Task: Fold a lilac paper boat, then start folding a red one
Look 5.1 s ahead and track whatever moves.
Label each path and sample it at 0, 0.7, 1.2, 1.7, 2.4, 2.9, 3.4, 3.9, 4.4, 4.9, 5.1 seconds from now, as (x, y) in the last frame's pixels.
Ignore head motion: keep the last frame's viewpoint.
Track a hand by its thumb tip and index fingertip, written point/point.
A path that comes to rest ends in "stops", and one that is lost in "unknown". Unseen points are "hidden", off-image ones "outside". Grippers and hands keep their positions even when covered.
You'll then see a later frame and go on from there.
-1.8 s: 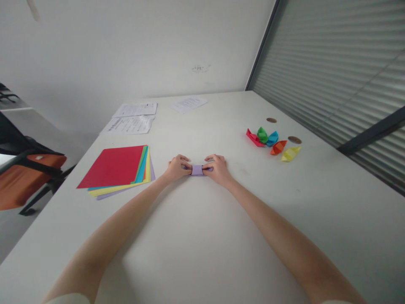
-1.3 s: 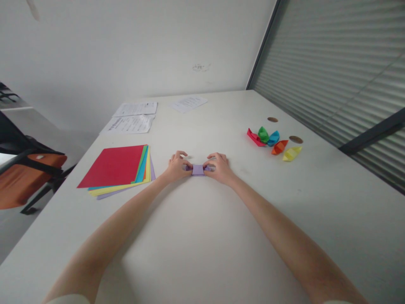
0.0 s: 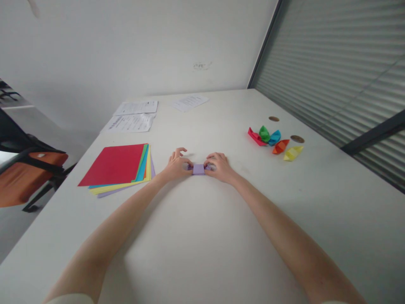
lilac paper boat: (199, 170) (200, 169) (200, 166) (199, 165) (202, 162) (198, 168) (196, 162) (200, 158) (197, 156) (194, 153) (199, 150)
left hand: (192, 172)/(192, 168) (192, 172)/(193, 168) (192, 169)/(190, 169) (194, 171)/(193, 169) (193, 165)/(193, 162) (189, 170)/(193, 168) (192, 166)/(193, 165) (202, 167)/(197, 152) (197, 160)/(190, 150) (193, 152)/(190, 153) (185, 151)/(186, 153)
right hand: (203, 172)/(204, 167) (205, 170)/(205, 168) (207, 170)/(209, 169) (207, 168)/(207, 167) (212, 164)/(210, 164) (207, 167)/(205, 166) (207, 162)/(204, 158) (203, 162)/(202, 150) (203, 160)/(203, 151) (202, 165)/(202, 165) (205, 160)/(204, 162)

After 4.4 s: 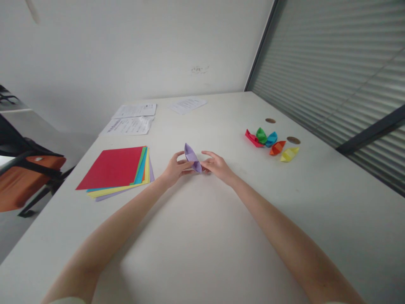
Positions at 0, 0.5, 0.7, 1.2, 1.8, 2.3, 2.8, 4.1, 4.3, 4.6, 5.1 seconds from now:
lilac paper boat: (193, 159) (190, 156) (195, 152) (272, 133) (303, 155) (295, 153) stops
red paper sheet: (113, 167) (113, 167) (113, 167) (113, 167) (113, 167) (113, 167) (109, 165) (169, 159) (189, 172) (198, 178) (202, 171)
left hand: (194, 162)/(187, 153) (190, 155)/(187, 155) (183, 153)/(183, 155) (185, 159)/(185, 159) (183, 163)/(183, 163) (167, 163)/(167, 163) (122, 178)/(114, 172) (170, 191)/(173, 192) (192, 208)/(199, 209) (189, 214)/(200, 195) (193, 195)/(196, 185)
right hand: (199, 162)/(199, 153) (198, 167)/(198, 168) (202, 162)/(201, 164) (273, 145)/(273, 144) (303, 167)/(301, 167) (276, 159)/(272, 152) (220, 164)/(217, 167) (209, 180)/(199, 159) (217, 186)/(201, 172) (230, 187)/(215, 186) (220, 190)/(212, 190)

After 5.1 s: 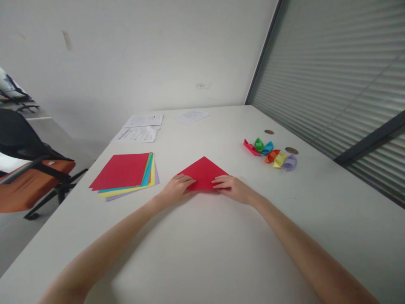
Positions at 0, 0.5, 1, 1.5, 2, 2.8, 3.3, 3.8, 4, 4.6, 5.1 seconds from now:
red paper sheet: (204, 176) (210, 177) (207, 175) (211, 178) (214, 178) (211, 179) (211, 179) (211, 178) (211, 178) (210, 179) (207, 176)
left hand: (196, 192)/(198, 185) (203, 203)/(200, 198) (199, 195)/(196, 196) (201, 197)/(200, 200) (202, 201)/(201, 200) (200, 200)/(198, 201) (202, 200)/(198, 202) (202, 197)/(198, 201) (201, 196)/(197, 200) (199, 191)/(199, 193) (198, 166)/(195, 156)
right hand: (218, 189)/(211, 189) (221, 173)/(226, 177) (218, 167)/(220, 168) (211, 167)/(214, 167) (217, 163)/(215, 166) (203, 163)/(204, 164) (204, 162)/(205, 163) (204, 162)/(205, 162) (202, 163)/(205, 162) (201, 164)/(203, 161) (201, 158)/(202, 160)

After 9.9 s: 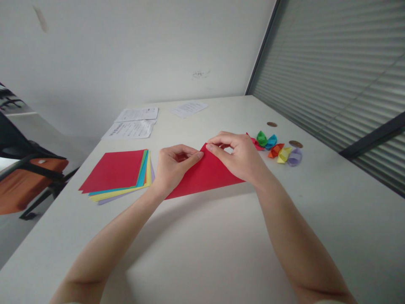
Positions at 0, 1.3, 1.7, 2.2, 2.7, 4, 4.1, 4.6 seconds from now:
red paper sheet: (206, 173) (207, 173) (206, 170) (208, 173) (226, 150) (225, 144) stops
left hand: (203, 153)/(200, 156) (203, 154)/(201, 155) (203, 154)/(201, 156) (204, 157)/(202, 157) (194, 156)/(191, 150) (179, 140)/(180, 141) (179, 140)/(181, 142) (179, 141)/(177, 143)
right hand: (207, 145)/(203, 151) (209, 145)/(206, 150) (208, 146)/(205, 151) (208, 145)/(206, 150) (240, 119)/(238, 121) (243, 117)/(243, 119) stops

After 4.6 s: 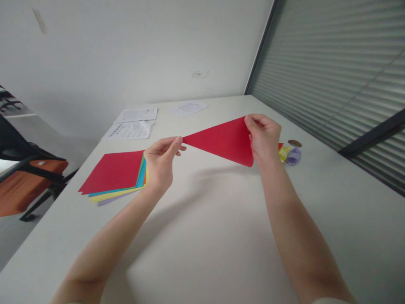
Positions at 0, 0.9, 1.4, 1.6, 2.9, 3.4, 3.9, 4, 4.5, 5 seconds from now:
red paper sheet: (227, 141) (215, 142) (214, 146) (217, 146) (224, 146) stops
left hand: (182, 138)/(181, 141) (200, 148)/(192, 131) (191, 139)/(189, 139) (189, 138)/(187, 138) (184, 138)/(185, 141) (184, 138)/(185, 140) (185, 139)/(186, 140) (186, 140)/(187, 141) (182, 138)/(180, 139) (187, 139)/(184, 137)
right hand: (245, 115)/(244, 118) (231, 122)/(230, 125) (230, 124)/(229, 124) (232, 122)/(231, 123) (236, 123)/(237, 123) stops

